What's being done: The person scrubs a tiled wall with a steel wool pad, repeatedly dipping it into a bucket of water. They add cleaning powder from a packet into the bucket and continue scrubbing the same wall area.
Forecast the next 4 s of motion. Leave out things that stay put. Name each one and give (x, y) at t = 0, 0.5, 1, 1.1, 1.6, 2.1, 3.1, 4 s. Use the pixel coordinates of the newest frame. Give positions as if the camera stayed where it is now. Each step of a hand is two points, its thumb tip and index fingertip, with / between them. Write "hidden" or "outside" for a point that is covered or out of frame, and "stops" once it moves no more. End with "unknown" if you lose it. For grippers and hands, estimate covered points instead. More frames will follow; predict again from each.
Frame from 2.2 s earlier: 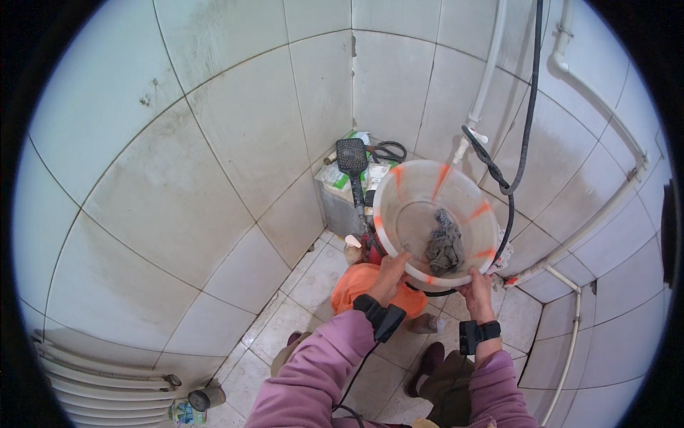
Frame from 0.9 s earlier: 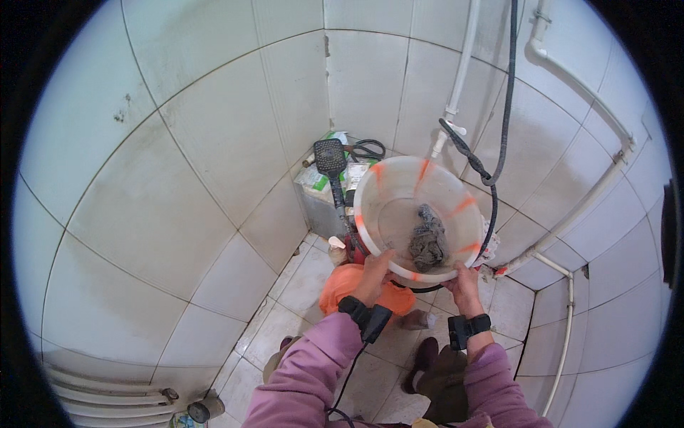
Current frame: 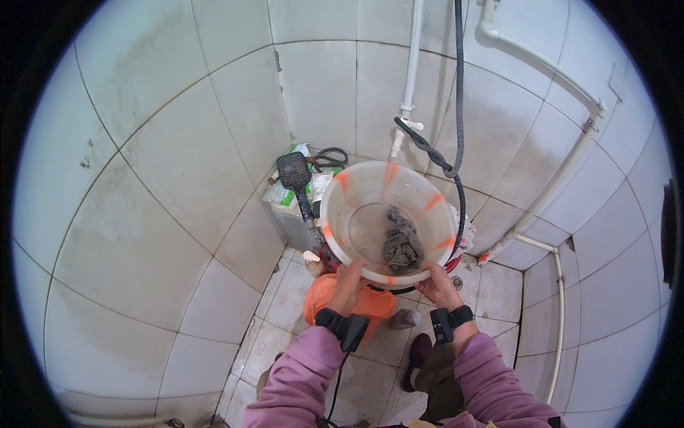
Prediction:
left hand: (363, 258)/(366, 260) (364, 256)/(366, 257) (364, 255)/(367, 256) (366, 256)/(369, 256) (371, 251)/(375, 254) (372, 248)/(375, 252) (314, 217)/(320, 217) (410, 131)/(407, 124)

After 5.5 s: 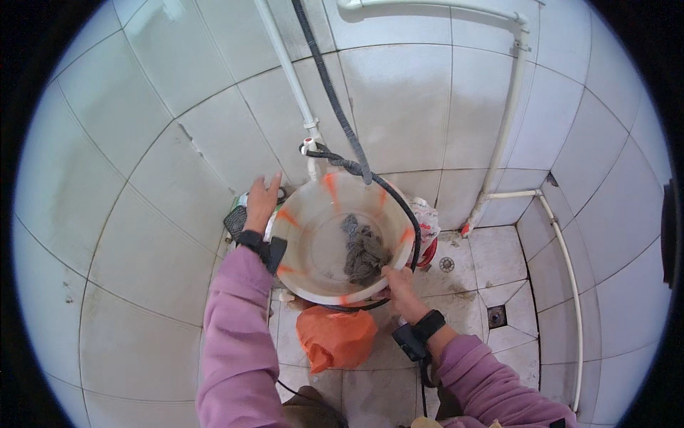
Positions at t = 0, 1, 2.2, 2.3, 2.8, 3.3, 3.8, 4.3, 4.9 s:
translucent plastic basin with orange stripes: (341, 240) (286, 312) (302, 418) (308, 414) (326, 405) (316, 396) stops
steel wool pad: (349, 224) (349, 224) (349, 224) (349, 224) (349, 224) (349, 224) (349, 224) (349, 224) (307, 390)
left hand: (281, 178)/(267, 181) (215, 331)/(224, 329) (260, 423)/(267, 422) (271, 422)/(277, 422) (305, 424)/(297, 423) (285, 416)/(292, 417) (287, 410)/(289, 409) (315, 403)/(315, 402) (337, 403)/(333, 401)
right hand: (383, 269)/(383, 272) (362, 314)/(359, 311) (348, 396)/(346, 390) (352, 393)/(351, 388) (362, 383)/(363, 375) (351, 375)/(352, 366) (357, 370)/(357, 360) (334, 383)/(329, 375) (329, 390)/(328, 380)

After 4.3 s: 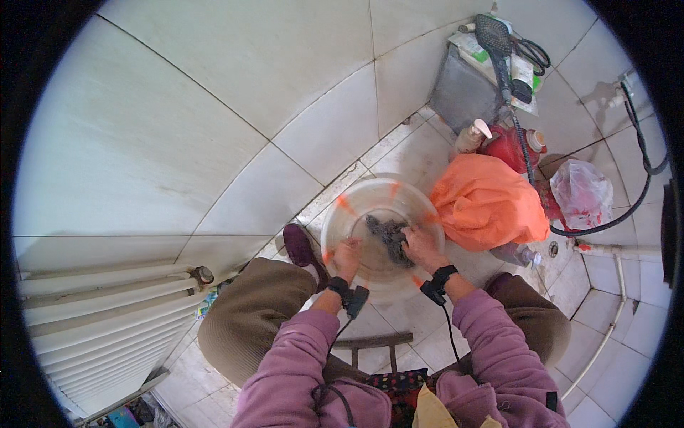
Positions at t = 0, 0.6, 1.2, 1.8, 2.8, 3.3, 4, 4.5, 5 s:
steel wool pad: (374, 225) (387, 234) (382, 228) (382, 229) (397, 235) (400, 253) (404, 251) (390, 248) (372, 248)
left hand: (359, 244)/(357, 244) (378, 263)/(371, 256) (376, 240)/(378, 238) (373, 230)/(375, 230) (371, 212)/(371, 214) (371, 203)/(374, 204) (404, 199)/(395, 185) (391, 218)/(403, 219) (370, 230)/(370, 220)
right hand: (405, 244)/(407, 231) (386, 244)/(392, 234) (383, 225)/(382, 215) (383, 231)/(378, 218) (397, 234)/(396, 224) (404, 248)/(406, 234) (414, 238)/(410, 215) (402, 227)/(398, 210) (378, 232)/(375, 214)

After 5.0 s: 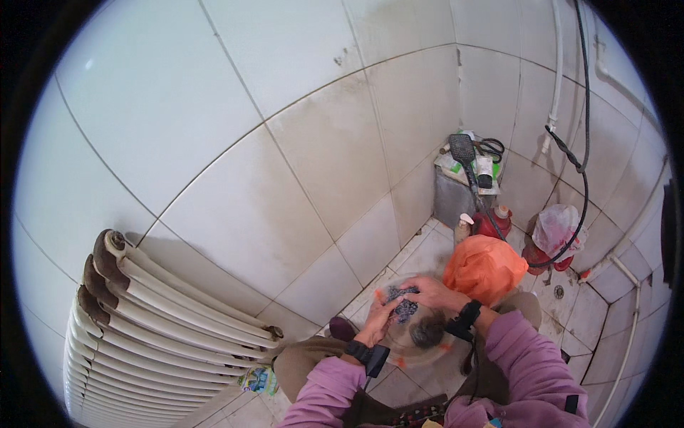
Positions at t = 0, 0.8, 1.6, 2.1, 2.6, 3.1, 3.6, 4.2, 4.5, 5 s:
steel wool pad: (402, 303) (392, 289) (286, 201) (287, 220) (281, 225) (269, 211) (246, 175) (287, 188) (257, 145) (275, 152)
left hand: (400, 297)/(399, 294) (391, 287)/(387, 280) (272, 206)/(272, 187) (272, 220)/(275, 206) (266, 223)/(270, 213) (254, 214)/(255, 201) (244, 191)/(243, 175) (273, 185)/(274, 173) (252, 159)/(251, 146) (264, 163)/(266, 150)
right hand: (405, 295)/(402, 287) (428, 294)/(423, 285) (426, 295)/(425, 290) (425, 298)/(423, 291) (425, 297)/(422, 290) (428, 297)/(426, 290) stops

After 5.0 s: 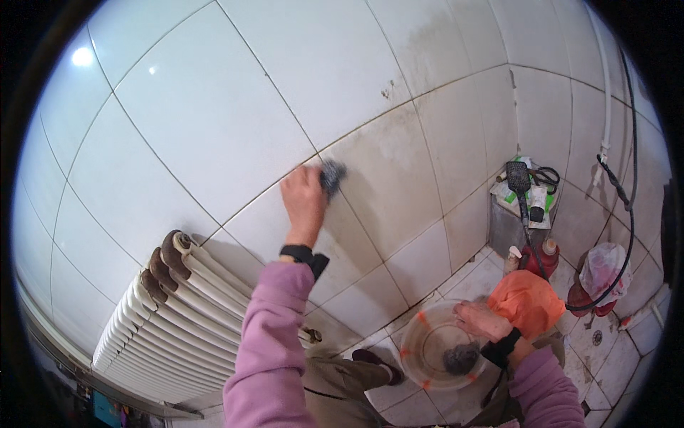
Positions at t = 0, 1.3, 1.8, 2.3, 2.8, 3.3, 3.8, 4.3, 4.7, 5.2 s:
steel wool pad: (330, 178) (325, 173) (316, 200) (328, 210) (344, 215) (335, 234) (325, 254) (334, 274) (329, 274) (340, 282)
left hand: (320, 186)/(321, 175) (321, 187)/(321, 173) (315, 213)/(315, 199) (322, 222)/(323, 211) (338, 224)/(338, 214) (326, 240)/(328, 229) (316, 260)/(317, 250) (324, 279)/(326, 267) (320, 281)/(322, 271) (330, 284)/(333, 274)

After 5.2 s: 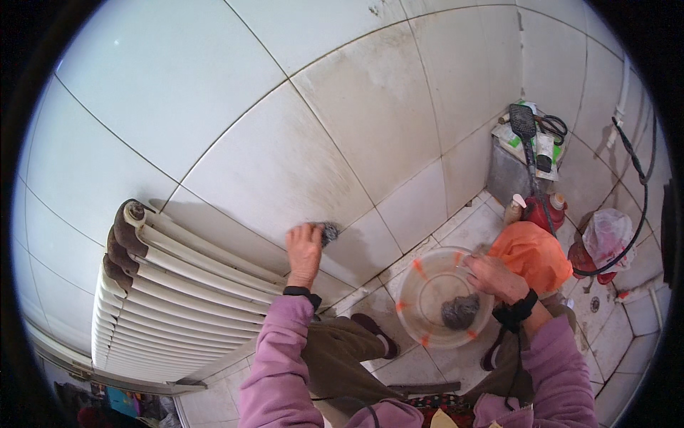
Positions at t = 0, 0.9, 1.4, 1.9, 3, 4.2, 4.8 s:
steel wool pad: (326, 232) (329, 232) (347, 221) (355, 217) (431, 296) (427, 307) (427, 307)
left hand: (315, 235)/(318, 223) (313, 232)/(317, 220) (336, 221)/(338, 208) (346, 220)/(348, 210) (432, 311)/(434, 295) (296, 323)/(296, 314) (295, 320)/(297, 324)
right hand: (469, 276)/(468, 262) (470, 276)/(469, 264) (472, 277)/(470, 261) (473, 276)/(472, 263) (492, 286)/(490, 273) (492, 271)/(493, 266) (507, 287)/(509, 280)

